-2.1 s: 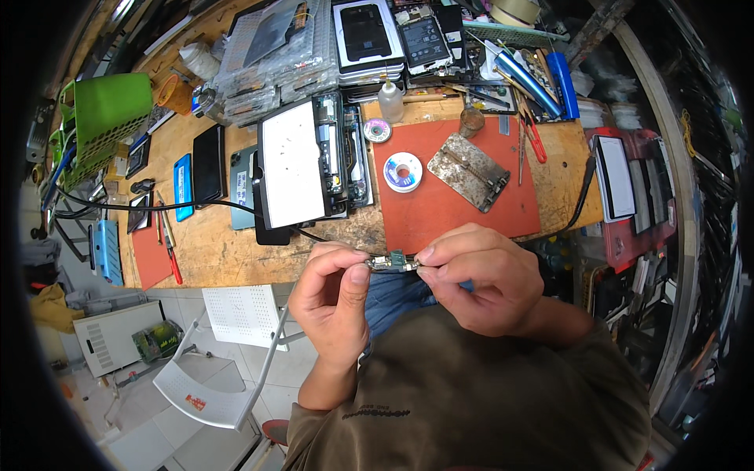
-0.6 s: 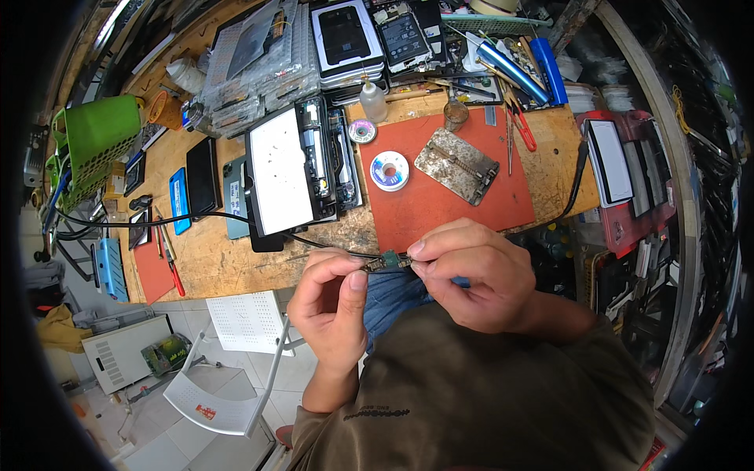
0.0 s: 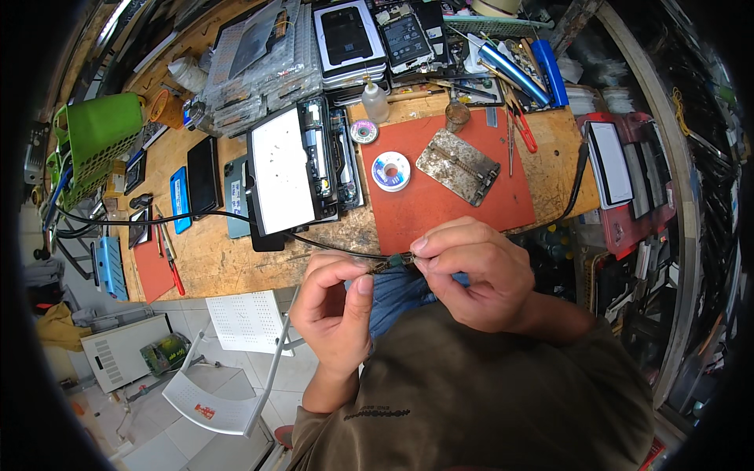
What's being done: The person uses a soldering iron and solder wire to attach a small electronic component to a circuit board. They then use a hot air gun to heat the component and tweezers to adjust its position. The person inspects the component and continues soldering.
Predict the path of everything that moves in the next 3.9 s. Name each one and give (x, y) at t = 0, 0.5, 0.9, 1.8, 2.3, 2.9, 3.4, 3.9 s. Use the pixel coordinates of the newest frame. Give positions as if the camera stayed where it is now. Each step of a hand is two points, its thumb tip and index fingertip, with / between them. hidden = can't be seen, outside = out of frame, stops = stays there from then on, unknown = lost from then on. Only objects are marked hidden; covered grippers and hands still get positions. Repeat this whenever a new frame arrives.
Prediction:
small green circuit board: (392, 261) (395, 268) (392, 265) (392, 267) (397, 233) (408, 234) stops
black-handled soldering iron: (583, 154) (583, 154) (583, 154) (583, 154) (583, 154) (585, 162) (474, 233) (461, 223)
left hand: (371, 278)/(361, 266) (377, 281)/(366, 273) (371, 274)/(356, 263) (372, 279)/(337, 264) (399, 243)/(396, 235) (398, 250)/(397, 238) (407, 252)/(408, 238) (407, 253)/(408, 237)
right hand: (422, 262)/(431, 262) (420, 267)/(434, 268) (418, 272)/(429, 272) (417, 268)/(432, 277) (419, 262)/(424, 251) (589, 188)/(584, 172) (495, 294)/(490, 261) (481, 271)/(472, 252)

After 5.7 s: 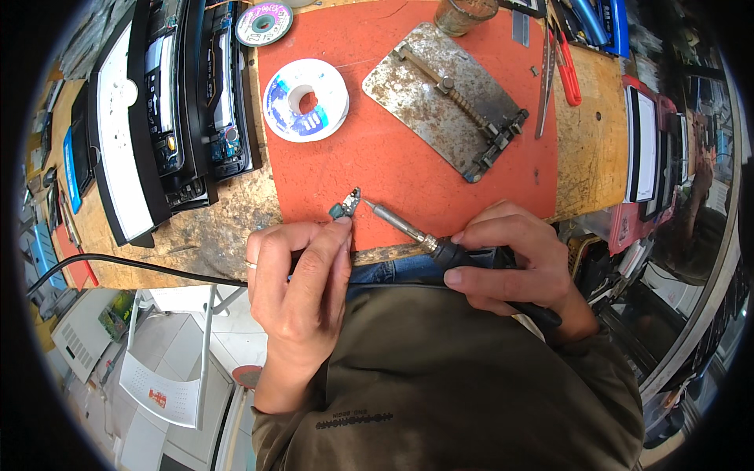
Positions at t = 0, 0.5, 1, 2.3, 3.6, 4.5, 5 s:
black-handled soldering iron: (450, 254) (450, 254) (449, 254) (449, 253) (438, 264) (433, 270) (435, 271)
right hand: (456, 284)/(443, 276) (456, 284)/(443, 276) (457, 286)/(442, 277) (455, 283)/(442, 274) (451, 295)/(434, 285) (449, 300)/(433, 291) (449, 300)/(433, 293)

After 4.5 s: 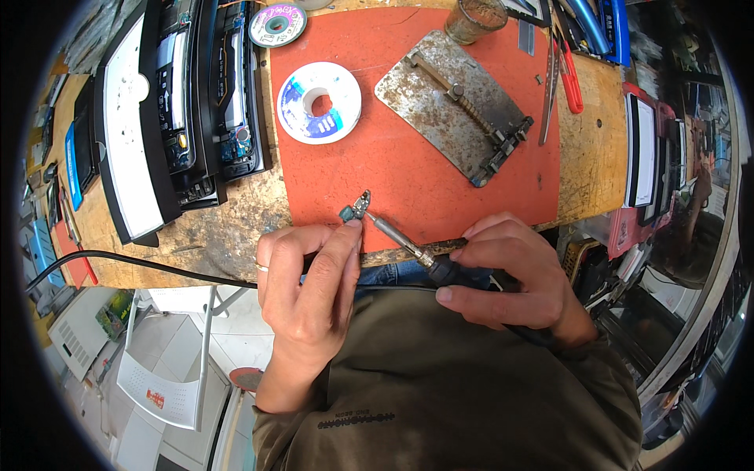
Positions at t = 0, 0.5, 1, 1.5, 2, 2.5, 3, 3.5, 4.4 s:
small green circuit board: (358, 208) (358, 208) (359, 208) (360, 208) (331, 217) (334, 305) (320, 208) (325, 220) (326, 223)
black-handled soldering iron: (443, 271) (446, 272) (437, 273) (434, 273) (507, 269) (510, 225) (454, 263) (418, 274) (409, 278)
left hand: (353, 244)/(352, 222) (352, 245)/(351, 223) (353, 244)/(352, 222) (353, 245)/(353, 223) (310, 239)/(282, 223) (310, 325)/(277, 323) (303, 222)/(291, 222) (308, 241)/(304, 234) (311, 245)/(307, 237)
right hand: (454, 302)/(439, 293) (454, 302)/(439, 295) (447, 305)/(432, 295) (445, 305)/(429, 298) (499, 285)/(516, 270) (475, 272)/(505, 247) (451, 283)/(468, 274) (432, 293)/(426, 286) (425, 296)/(418, 286)

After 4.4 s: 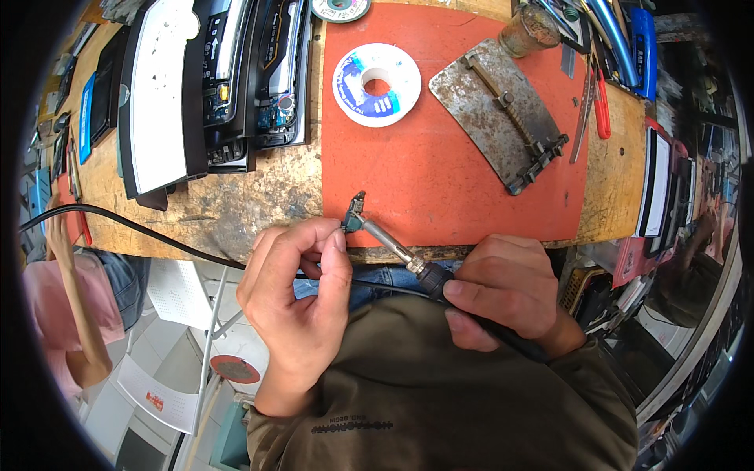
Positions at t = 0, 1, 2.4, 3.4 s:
right hand: (446, 301)/(446, 288) (451, 308)/(454, 290) (454, 314)/(455, 296) (450, 308)/(452, 292)

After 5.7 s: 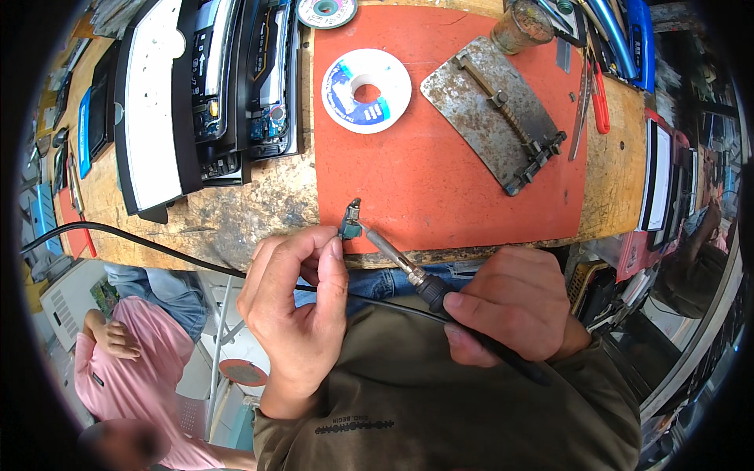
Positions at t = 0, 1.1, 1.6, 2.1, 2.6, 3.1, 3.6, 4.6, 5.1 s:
small green circuit board: (350, 221) (349, 222) (349, 223) (347, 222) (348, 224) (349, 223) (352, 222) (360, 221) (287, 231)
black-handled soldering iron: (435, 292) (430, 288) (456, 267) (448, 269) (444, 270) (446, 267) (448, 269) (493, 253) (519, 287)
right hand: (448, 315)/(450, 300) (445, 311)/(445, 291) (469, 290)/(475, 268) (464, 295)/(466, 273) (462, 294)/(463, 272) (463, 295)/(463, 266) (466, 293)/(467, 267) (495, 281)/(511, 255) (522, 301)/(541, 285)

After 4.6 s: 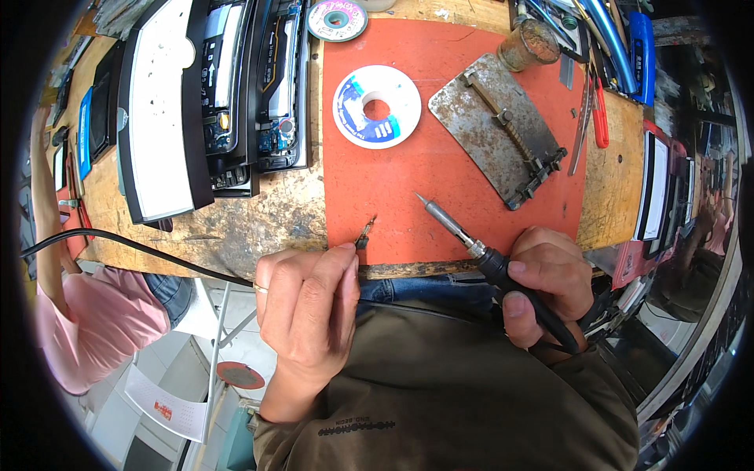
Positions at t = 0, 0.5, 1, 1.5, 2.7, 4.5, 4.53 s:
small green circuit board: (364, 234) (293, 244) (394, 204) (381, 190) (383, 210) (382, 221) (382, 221)
black-handled soldering iron: (495, 266) (518, 294) (574, 230) (629, 166) hidden (678, 164) (678, 164)
metal tweezers: (581, 130) (581, 130) (581, 130) (581, 130) (641, 123) (539, 87) (537, 86)
left hand: (346, 260)/(343, 246) (267, 262)/(254, 253) (364, 204)/(363, 188) (367, 206)/(369, 184) (353, 216)/(359, 203) (354, 233)/(358, 216) unknown
right hand: (496, 293)/(512, 269) (522, 313)/(541, 298) (527, 240)/(549, 244) (612, 186)/(622, 165) (638, 115)/(644, 98) (547, 83)/(553, 64) (545, 83)/(551, 64)

